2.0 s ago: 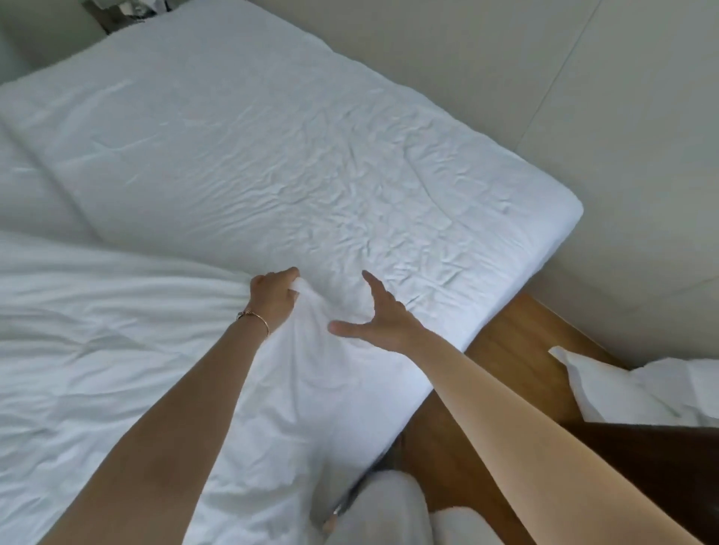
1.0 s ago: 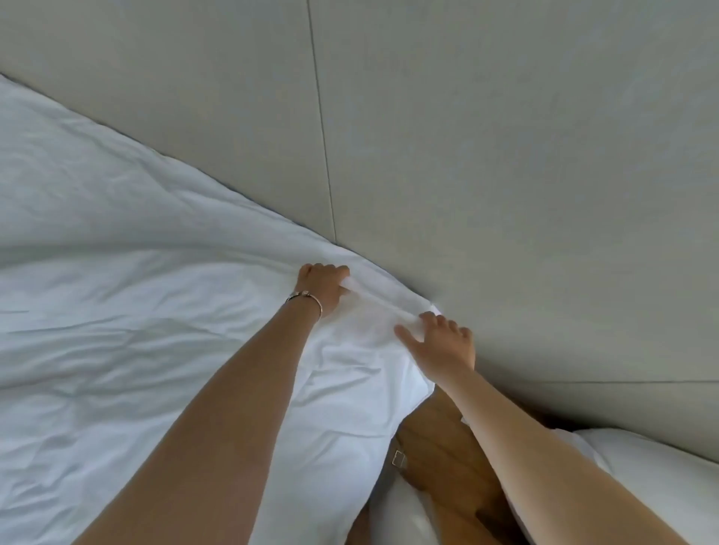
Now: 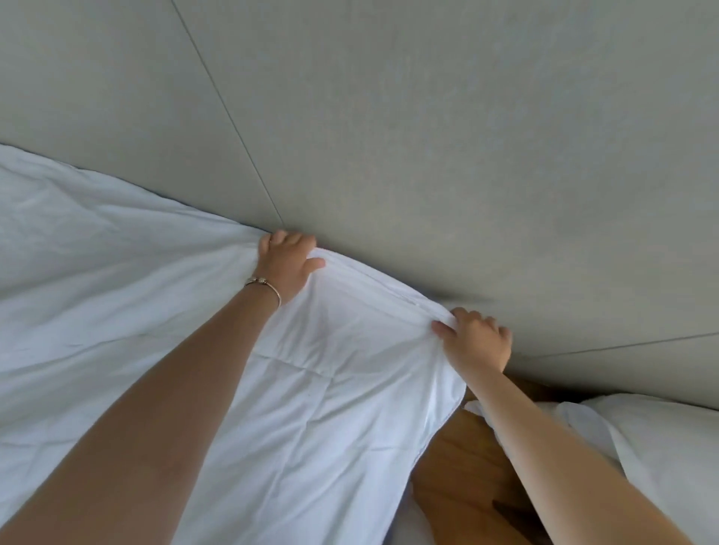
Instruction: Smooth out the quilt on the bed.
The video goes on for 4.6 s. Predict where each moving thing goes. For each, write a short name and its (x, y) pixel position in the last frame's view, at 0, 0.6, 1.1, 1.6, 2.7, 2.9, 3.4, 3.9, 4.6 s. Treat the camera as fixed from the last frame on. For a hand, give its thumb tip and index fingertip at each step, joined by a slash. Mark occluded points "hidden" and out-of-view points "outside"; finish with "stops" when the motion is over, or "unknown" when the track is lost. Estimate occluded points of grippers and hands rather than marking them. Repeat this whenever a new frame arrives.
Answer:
white quilt: (157, 337) (27, 520) outside outside outside stops
left hand: (322, 254)/(308, 250) (284, 422)/(267, 392) outside outside unknown
right hand: (441, 320)/(453, 321) (331, 372)/(329, 331) outside outside unknown

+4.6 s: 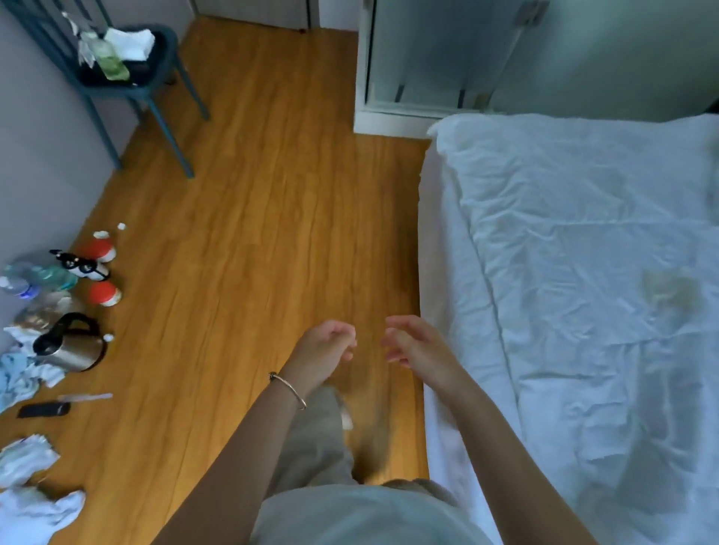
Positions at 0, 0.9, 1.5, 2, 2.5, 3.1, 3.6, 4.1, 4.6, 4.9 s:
white quilt: (607, 315) (607, 315) (583, 151) (577, 149) (613, 404) (613, 404) (613, 404) (613, 404) outside outside
left hand: (352, 331)/(359, 333) (465, 114)/(469, 121) (464, 127)/(483, 128) (453, 108)/(466, 116) (529, 57)/(526, 56) (662, 67)/(663, 72) outside outside outside unknown
right hand: (390, 332)/(384, 325) (467, 142)/(475, 148) (478, 164)/(491, 151) (454, 139)/(467, 141) (520, 79)/(522, 86) (649, 93)/(650, 106) outside outside outside unknown

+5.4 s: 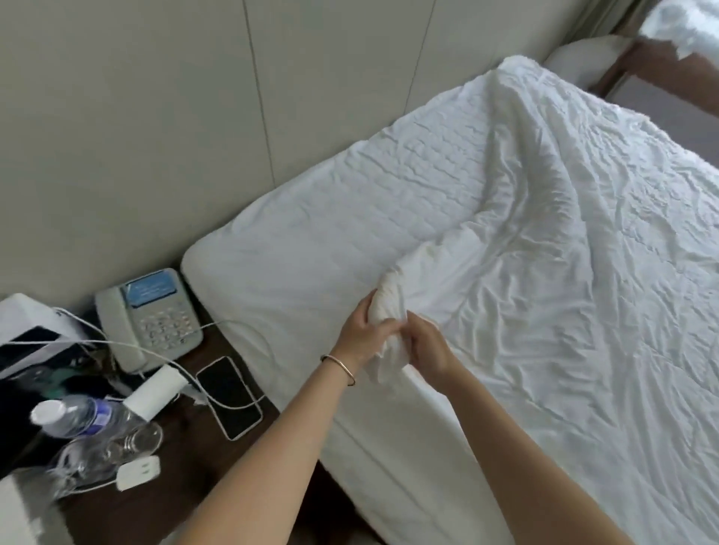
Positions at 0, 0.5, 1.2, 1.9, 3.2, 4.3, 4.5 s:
white quilt: (584, 292) (396, 251) (300, 274) (373, 269) (626, 490) outside outside
left hand: (407, 320)/(394, 295) (234, 294)/(236, 272) (177, 254)/(158, 224) (308, 337)/(306, 311) outside outside outside
right hand: (399, 326)/(380, 328) (303, 253)/(285, 218) (230, 229)/(231, 200) (311, 323)/(309, 306) outside outside outside

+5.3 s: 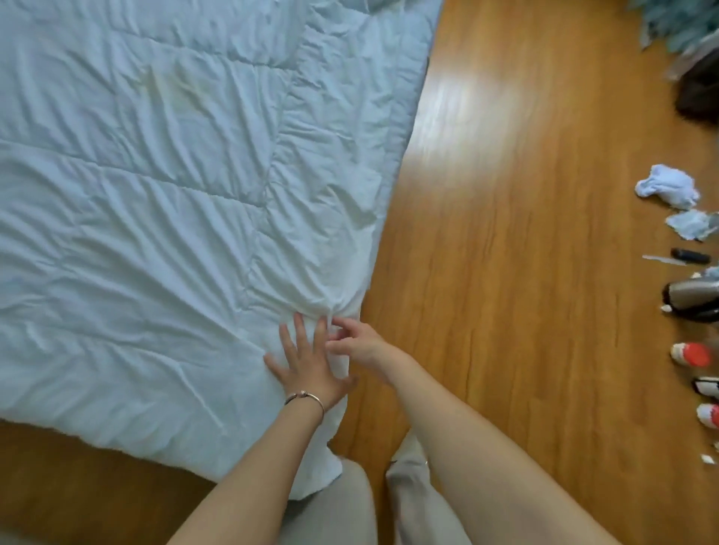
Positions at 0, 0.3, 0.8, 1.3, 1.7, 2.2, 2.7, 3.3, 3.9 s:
white quilt: (169, 202) (200, 212) (206, 222) (213, 187) (223, 165) (224, 146) (296, 60) (267, 28) (274, 26)
left hand: (360, 369)/(320, 312) (346, 357)/(308, 321) (353, 333)/(306, 319) (321, 363)/(311, 338) (326, 385)/(322, 356) (360, 234)/(338, 209) (411, 119)/(375, 94) (390, 95)/(358, 88) (408, 95)/(395, 102)
right hand: (327, 346)/(331, 318) (366, 342)/(332, 313) (360, 272)/(332, 261) (342, 272)/(316, 260) (369, 291)/(350, 293) (391, 179)/(359, 168) (433, 106)/(386, 68) (393, 35)/(373, 36) (412, 55)/(401, 71)

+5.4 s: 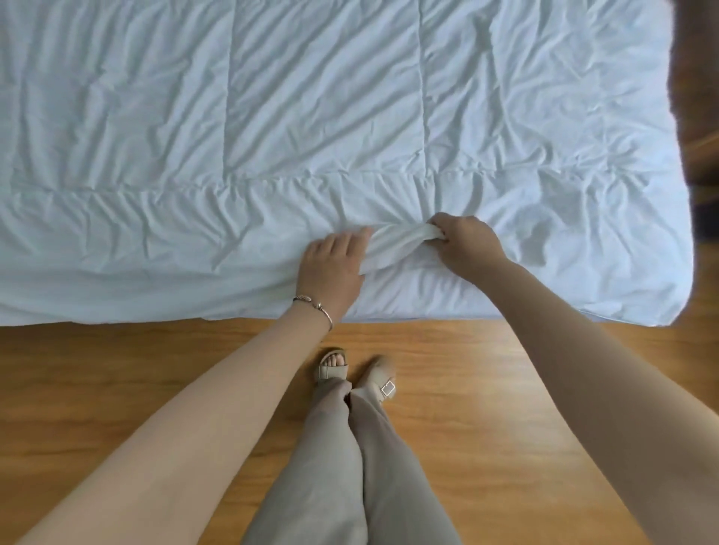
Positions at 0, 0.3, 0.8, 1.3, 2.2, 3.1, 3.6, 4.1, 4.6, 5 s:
white quilt: (326, 135) (324, 119) (367, 140) (447, 162) (543, 105) outside outside outside outside outside
left hand: (358, 274)/(362, 230) (362, 239)/(382, 217) (373, 322)/(402, 298) (594, 337)/(618, 276) (688, 269)/(661, 276) (656, 39)/(624, 1) outside outside outside outside
right hand: (427, 236)/(430, 229) (492, 267)/(473, 237) (482, 334)/(457, 291) (634, 329)/(647, 255) outside/(675, 280) (686, 1)/outside outside outside outside outside

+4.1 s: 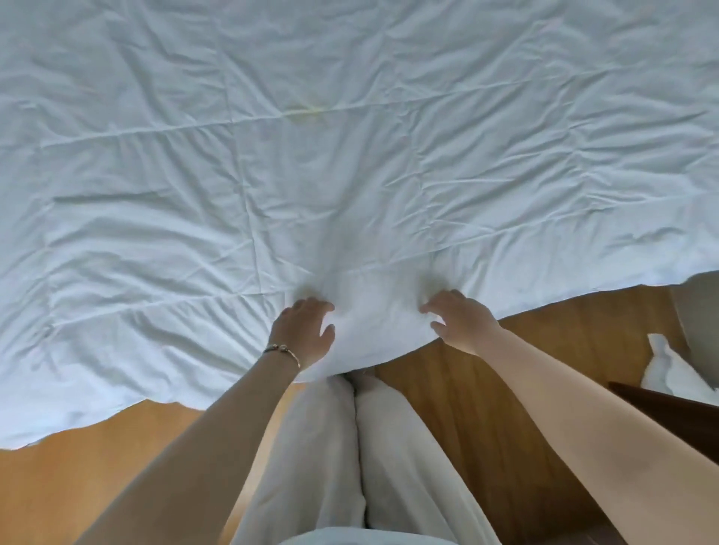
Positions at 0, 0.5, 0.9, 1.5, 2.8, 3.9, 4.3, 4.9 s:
white quilt: (337, 169) (461, 148) (507, 162) (531, 140) (687, 134) (703, 107) outside outside
left hand: (333, 323)/(333, 307) (517, 314)/(523, 280) (546, 325)/(540, 265) (531, 266)/(544, 242) (715, 268)/outside outside outside outside
right hand: (433, 320)/(421, 308) (552, 327)/(532, 278) (582, 295)/(549, 280) (602, 285)/(587, 254) outside outside outside outside

